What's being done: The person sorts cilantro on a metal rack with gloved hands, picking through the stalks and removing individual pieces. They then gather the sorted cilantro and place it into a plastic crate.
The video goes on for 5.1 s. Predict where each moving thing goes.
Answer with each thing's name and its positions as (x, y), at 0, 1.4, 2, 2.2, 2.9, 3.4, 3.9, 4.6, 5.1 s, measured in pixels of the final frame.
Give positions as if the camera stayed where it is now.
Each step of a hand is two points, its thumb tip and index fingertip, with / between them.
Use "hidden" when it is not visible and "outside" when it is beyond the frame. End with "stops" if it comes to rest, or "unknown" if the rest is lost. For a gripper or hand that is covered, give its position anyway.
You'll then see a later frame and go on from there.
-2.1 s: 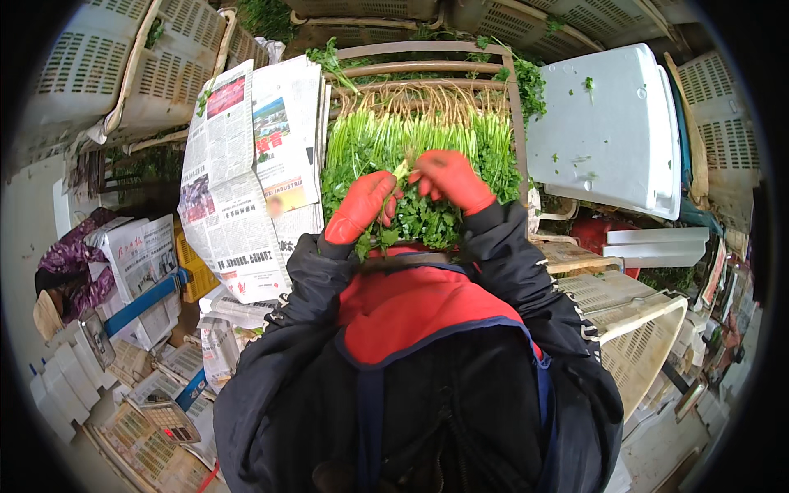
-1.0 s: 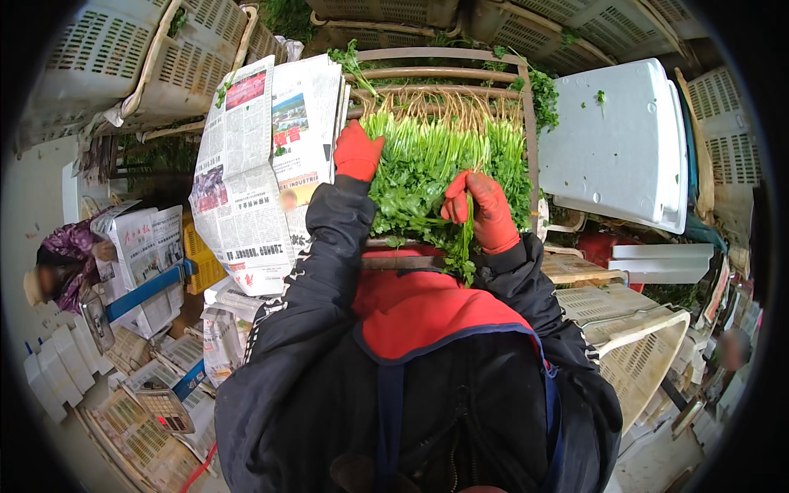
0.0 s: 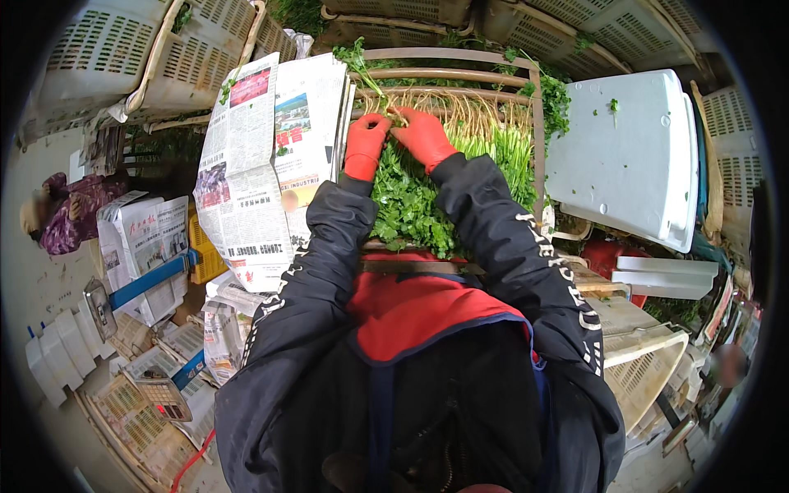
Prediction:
small bunch of cilantro: (404, 166) (495, 222) (462, 210) (448, 190) (415, 182) (454, 185) (441, 184) (387, 193) (501, 202)
left hand: (388, 118)/(389, 122) (383, 133)/(358, 116) (393, 138)/(371, 129) (399, 141)/(380, 129) (404, 145)/(394, 132) (401, 151)/(394, 135) (397, 140)/(392, 136) (401, 143)/(393, 136) (408, 142)/(387, 127)
right hand: (394, 126)/(395, 109) (488, 144)/(467, 138) (432, 146)/(421, 140) (423, 128)/(417, 125) (408, 134)/(404, 123) (470, 107)/(453, 104) (418, 132)/(425, 134) (398, 173)/(400, 170) (494, 123)/(477, 119)

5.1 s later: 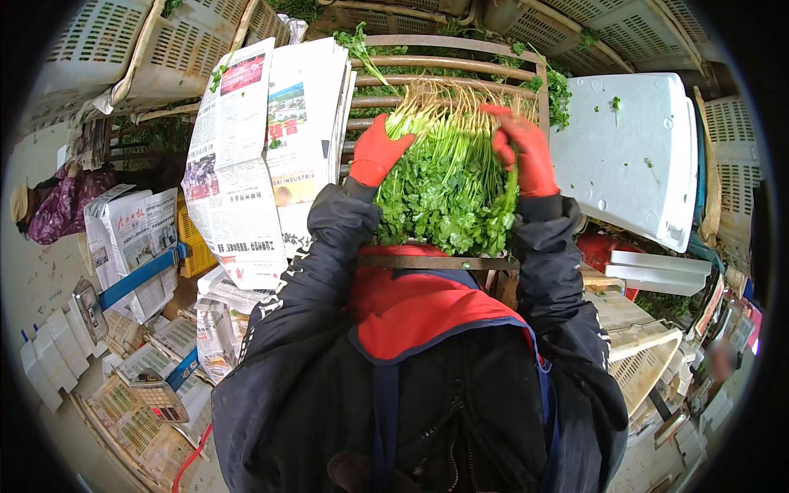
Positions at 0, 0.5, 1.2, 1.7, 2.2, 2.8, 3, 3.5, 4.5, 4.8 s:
small bunch of cilantro: (507, 200) (467, 168) (479, 164) (478, 167) (497, 157) (487, 174) (479, 169) (464, 166) (511, 166) (469, 163)
left hand: (407, 133)/(385, 117) (410, 139)/(390, 121) (411, 151)/(395, 115) (409, 150)/(400, 117) (407, 148)/(397, 117) (426, 163)/(411, 138) (433, 168)/(418, 140) (437, 173)/(423, 140) (431, 162)/(412, 135) (436, 166)/(418, 139)
right hand: (503, 118)/(484, 112) (443, 107)/(443, 96) (446, 113)/(447, 117) (446, 126)/(449, 130) (477, 94)/(472, 102) (458, 117)/(447, 124) (450, 111)/(453, 115) (433, 120)/(443, 124) (551, 91)/(537, 95) (441, 115)/(448, 110)

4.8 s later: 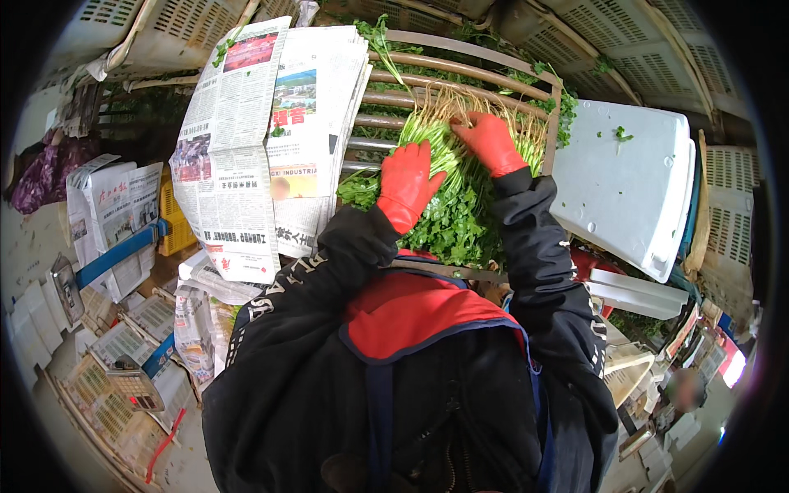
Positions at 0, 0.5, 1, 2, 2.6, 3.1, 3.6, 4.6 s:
small bunch of cilantro: (475, 175) (448, 172) (446, 168) (410, 191) (395, 219) (377, 271) (533, 251) (520, 215)
left hand: (441, 174)/(427, 144) (414, 122)/(403, 111) (410, 126)/(406, 119) (408, 125)/(407, 124) (431, 159)/(408, 122) (410, 156)/(405, 121) (422, 160)/(406, 121) (528, 201)/(537, 181)
right hand: (455, 123)/(461, 119) (429, 121)/(426, 126) (429, 119)/(425, 121) (404, 153)/(406, 143) (400, 195)/(397, 181) (417, 285)/(403, 268) (563, 193)/(556, 182) (535, 165)/(531, 171)

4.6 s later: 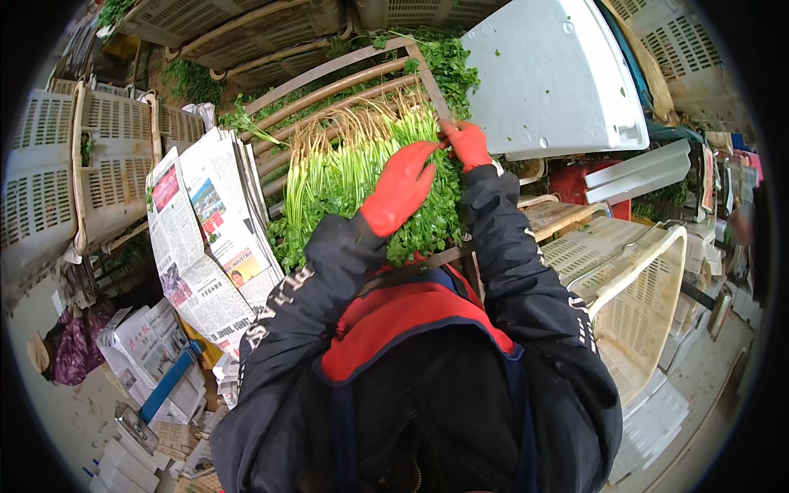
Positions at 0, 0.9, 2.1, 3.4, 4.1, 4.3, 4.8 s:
small bunch of cilantro: (459, 179) (449, 163) hidden (495, 226) (442, 161) (429, 167) (422, 161)
left hand: (432, 168)/(431, 144) (438, 169)/(444, 153) (428, 166)/(427, 141) (421, 179)/(426, 156) (418, 184)/(419, 162) (417, 185)/(419, 166) (415, 188)/(419, 172)
right hand: (442, 126)/(445, 133) (429, 112)/(432, 106) (437, 118)/(430, 119) (489, 173)/(475, 176) (421, 117)/(427, 112) (405, 119)/(413, 114) (394, 118)/(403, 103)

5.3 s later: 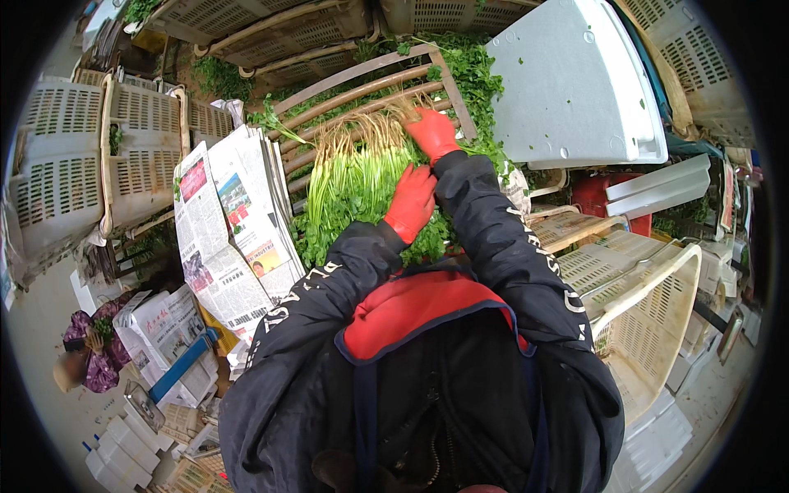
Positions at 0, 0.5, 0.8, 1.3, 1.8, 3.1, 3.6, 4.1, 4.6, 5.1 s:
small bunch of cilantro: (429, 166) (449, 176) (454, 174) (459, 167) (454, 161) (449, 174) (442, 173) (458, 180) (597, 173) (528, 235)
left hand: (431, 191)/(438, 174) (428, 142)/(419, 127) (443, 137)/(437, 134) (371, 106)/(387, 108) (434, 181)/(436, 167) (426, 177)/(429, 156) (422, 176)/(428, 156) (426, 158)/(436, 135) (426, 154)/(426, 151) (439, 162)/(442, 151)
right hand: (406, 120)/(414, 111) (454, 114)/(448, 111) (461, 114)/(449, 110) (451, 105)/(452, 107) (429, 116)/(434, 110) (427, 135)/(434, 127) (412, 132)/(423, 128) (447, 132)/(454, 127) (654, 168)/(659, 158) (550, 204)/(540, 192)

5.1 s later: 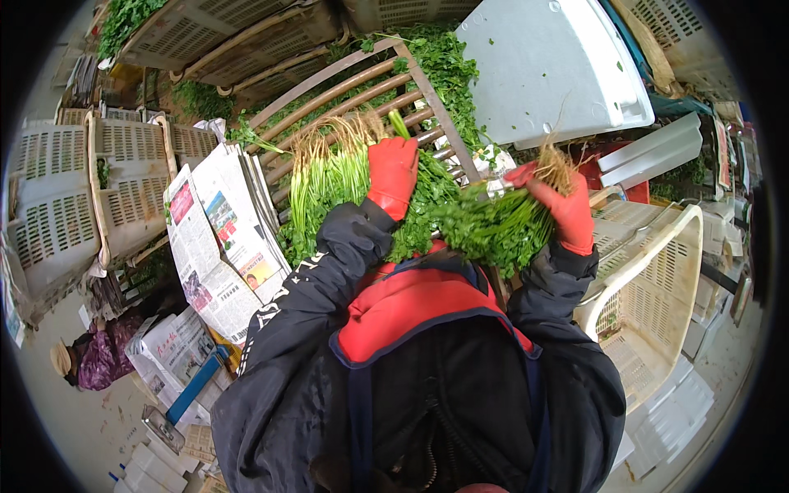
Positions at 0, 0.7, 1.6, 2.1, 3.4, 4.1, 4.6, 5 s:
small bunch of cilantro: (512, 216) (436, 173) (446, 178) (450, 171) (435, 172) (421, 162) (418, 171) (414, 170)
left hand: (416, 153)/(417, 143) (414, 189)/(415, 171) (413, 191)/(416, 172) (413, 192)/(414, 175) (407, 189)/(410, 168) (367, 172)/(357, 162) (372, 167)/(357, 159) (384, 164)/(369, 155)
right hand: (530, 180)/(518, 169) (407, 130)/(423, 124) (428, 135)/(436, 132) (424, 121)/(428, 116) (422, 130)/(414, 126) (388, 129)/(393, 117) (382, 148)/(383, 139) (368, 148)/(380, 139)

